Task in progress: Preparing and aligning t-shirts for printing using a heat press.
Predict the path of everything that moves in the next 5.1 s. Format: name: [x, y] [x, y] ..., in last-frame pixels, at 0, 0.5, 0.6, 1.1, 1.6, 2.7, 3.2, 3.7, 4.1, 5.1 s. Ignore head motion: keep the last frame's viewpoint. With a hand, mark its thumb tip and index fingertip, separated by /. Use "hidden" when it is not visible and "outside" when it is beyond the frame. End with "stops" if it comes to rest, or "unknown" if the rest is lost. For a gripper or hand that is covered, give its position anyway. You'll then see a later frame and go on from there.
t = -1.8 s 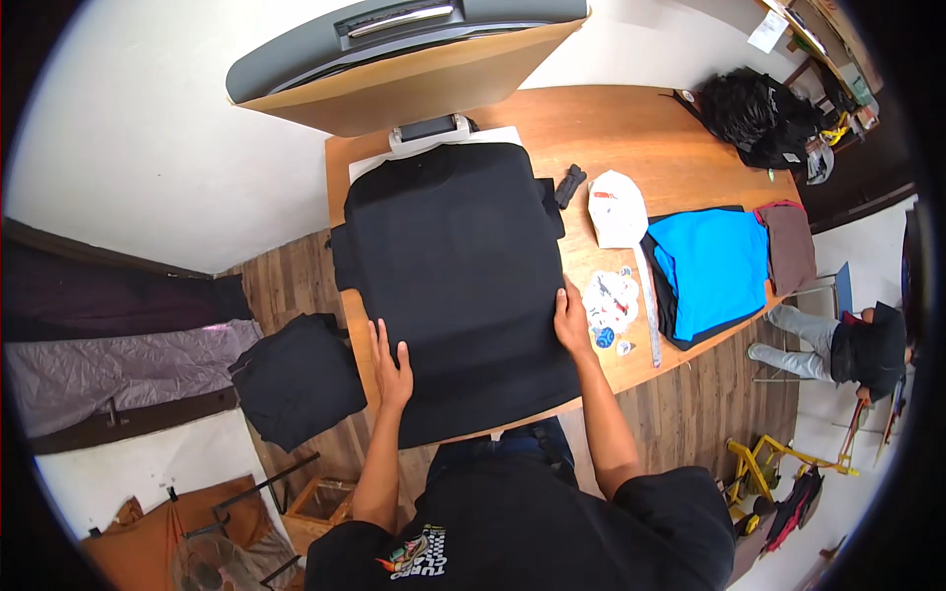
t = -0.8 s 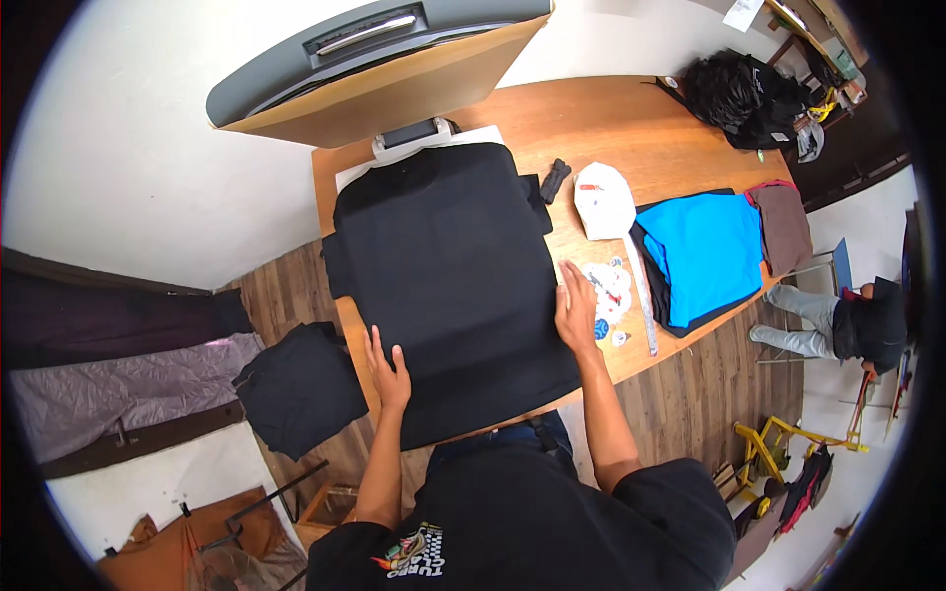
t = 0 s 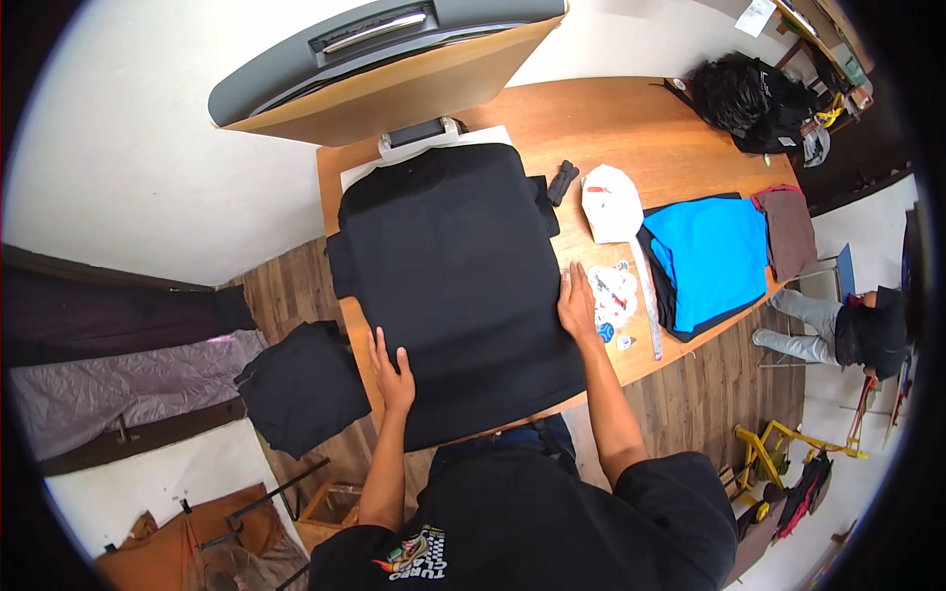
right hand: [561, 273]/[569, 257] [542, 234]/[556, 210] [526, 246]/[531, 217] [538, 230]/[550, 214] [466, 248]/[465, 221] [489, 249]/[485, 222] unknown

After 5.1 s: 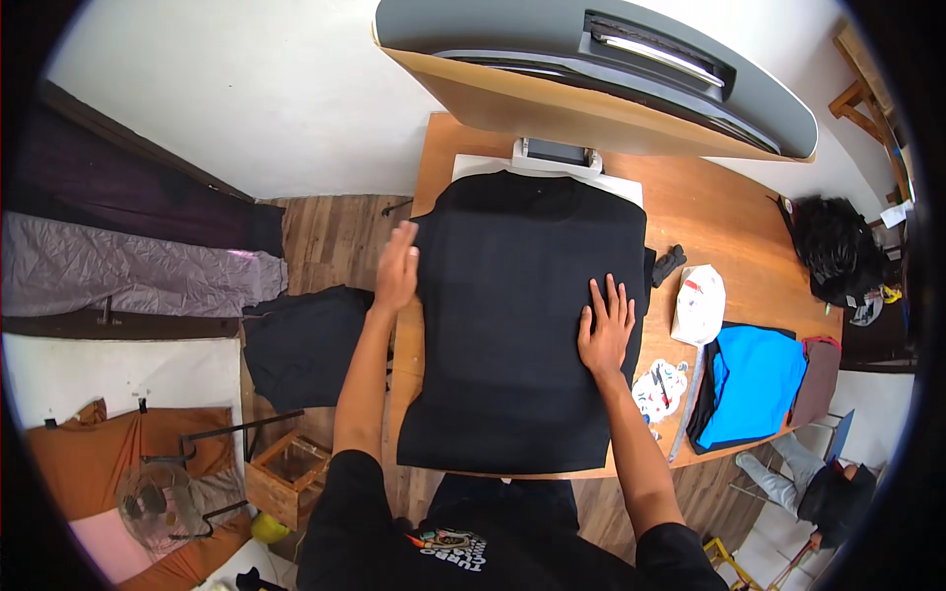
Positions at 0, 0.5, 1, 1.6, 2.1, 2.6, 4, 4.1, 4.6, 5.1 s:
left hand: [403, 245]/[398, 223] [490, 216]/[483, 183] [492, 205]/[483, 174] [489, 208]/[473, 179] [483, 348]/[485, 315] [428, 396]/[411, 368] [398, 446]/[391, 437] [402, 448]/[394, 440] [414, 455]/[402, 441] [461, 484]/[462, 462]
right hand: [589, 306]/[595, 279] [585, 307]/[590, 280] [602, 255]/[608, 233] [612, 207]/[621, 186] [562, 345]/[574, 314] [610, 392]/[631, 376] [592, 457]/[596, 457] [593, 456]/[596, 456] [592, 465]/[603, 452] [559, 490]/[560, 467]

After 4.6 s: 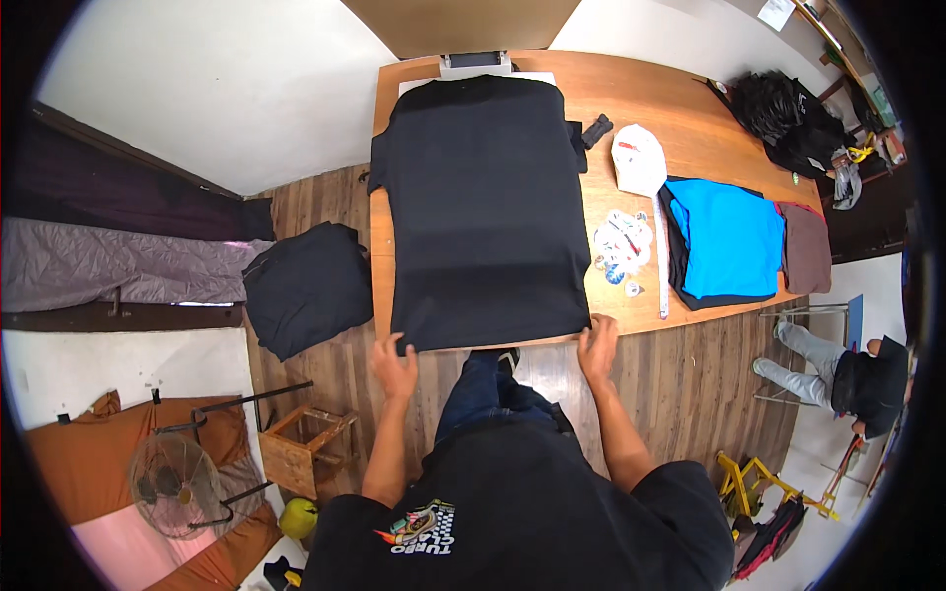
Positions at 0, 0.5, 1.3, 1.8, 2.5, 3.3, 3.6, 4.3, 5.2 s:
left hand: [403, 348]/[390, 335] [454, 371]/[450, 345] [445, 191]/[443, 167] [443, 134]/[435, 113] [424, 113]/[414, 96] [423, 123]/[406, 103] [431, 132]/[418, 110] [400, 226]/[391, 215] [451, 335]/[427, 328]
right hand: [581, 331]/[588, 313] [556, 367]/[550, 338] [522, 193]/[522, 169] [510, 135]/[513, 113] [521, 97]/[523, 82] [529, 97]/[536, 80] [517, 100]/[524, 83] [574, 211]/[585, 200] [631, 266]/[636, 259]

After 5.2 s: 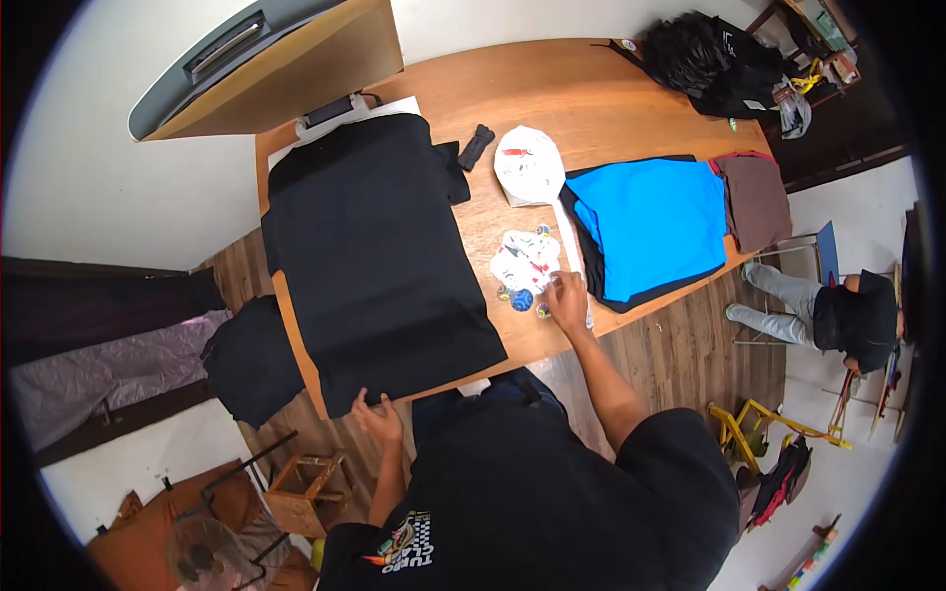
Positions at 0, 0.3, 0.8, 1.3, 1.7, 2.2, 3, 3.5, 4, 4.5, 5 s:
white lettering logo transfer: [529, 260] [529, 260] [529, 260] [526, 252] [525, 253] [509, 246] [393, 192] [394, 177] [394, 174] stops
left hand: [379, 390]/[356, 388] [422, 408]/[421, 428] [423, 407]/[419, 428] [421, 395]/[414, 406] [423, 396]/[418, 403] [425, 385]/[421, 388] outside/[152, 563] [161, 573]/[106, 529] [225, 362]/[217, 348] [347, 327]/[327, 304] [347, 329]/[328, 306]
right hand: [543, 283]/[548, 273] [533, 273]/[540, 263] [532, 268]/[534, 257] [515, 262]/[515, 253] [514, 261]/[514, 253] [504, 241]/[505, 239] [390, 213]/[386, 196] [384, 194]/[385, 175] [385, 204]/[388, 181] [384, 188]/[386, 166] [380, 131]/[387, 113]

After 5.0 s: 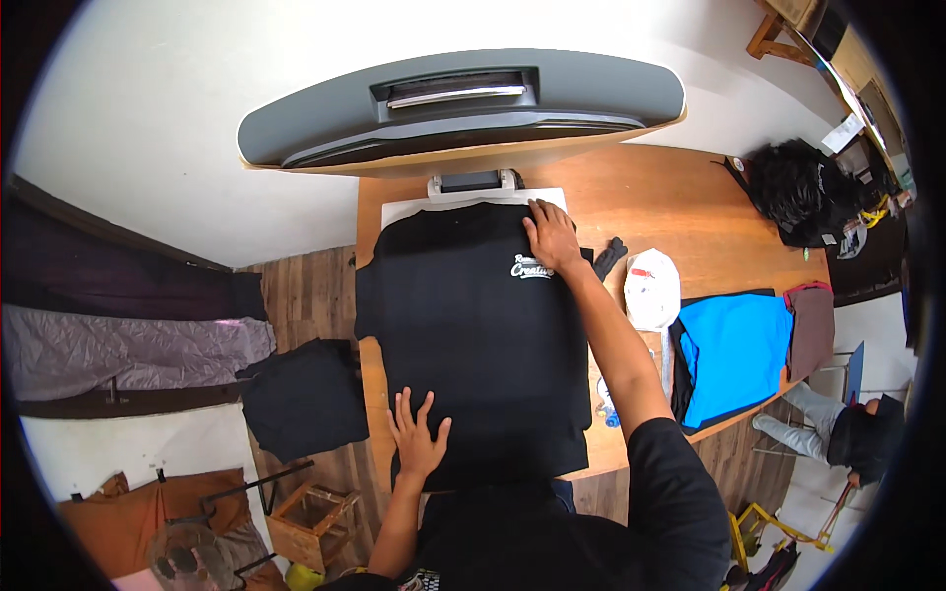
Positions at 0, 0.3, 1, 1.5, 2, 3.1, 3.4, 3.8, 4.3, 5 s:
right hand: [523, 219]/[531, 199] [557, 234]/[561, 216] [516, 299]/[522, 273] [518, 295]/[523, 270] [516, 297]/[519, 271] [524, 293]/[526, 272] stops

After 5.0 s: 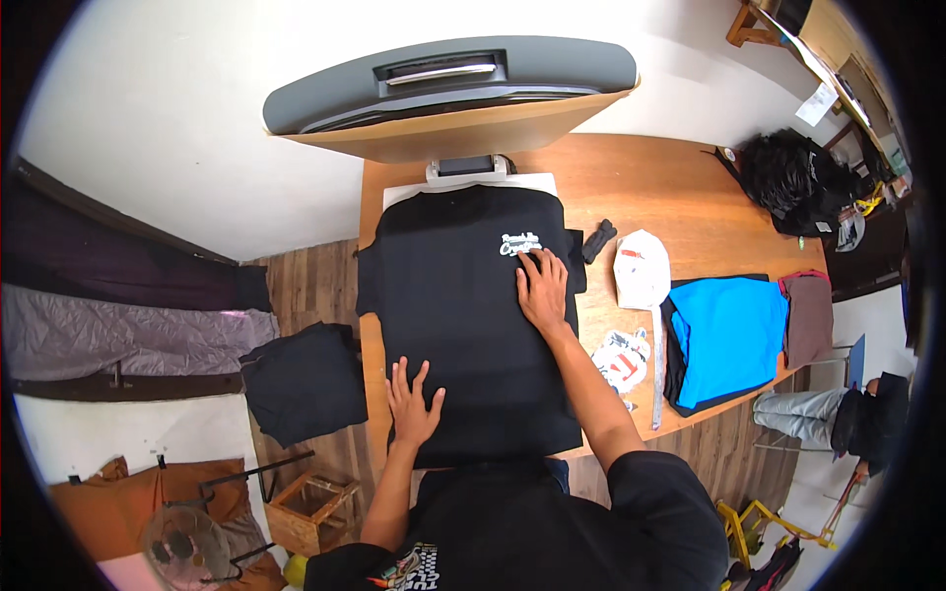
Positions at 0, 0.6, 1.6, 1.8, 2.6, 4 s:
metal ruler: [658, 369] [658, 369] [659, 385] [661, 396] [528, 293] [527, 296]
left hand: [436, 389]/[420, 361] [435, 382]/[417, 358] [470, 439]/[456, 422] [463, 413]/[452, 396] [515, 271]/[510, 246] [518, 271]/[508, 239]
right hand: [517, 267]/[518, 248] [583, 375]/[585, 364] [659, 434]/[667, 419] [650, 450]/[660, 432] [524, 362]/[534, 334] [521, 360]/[528, 331]

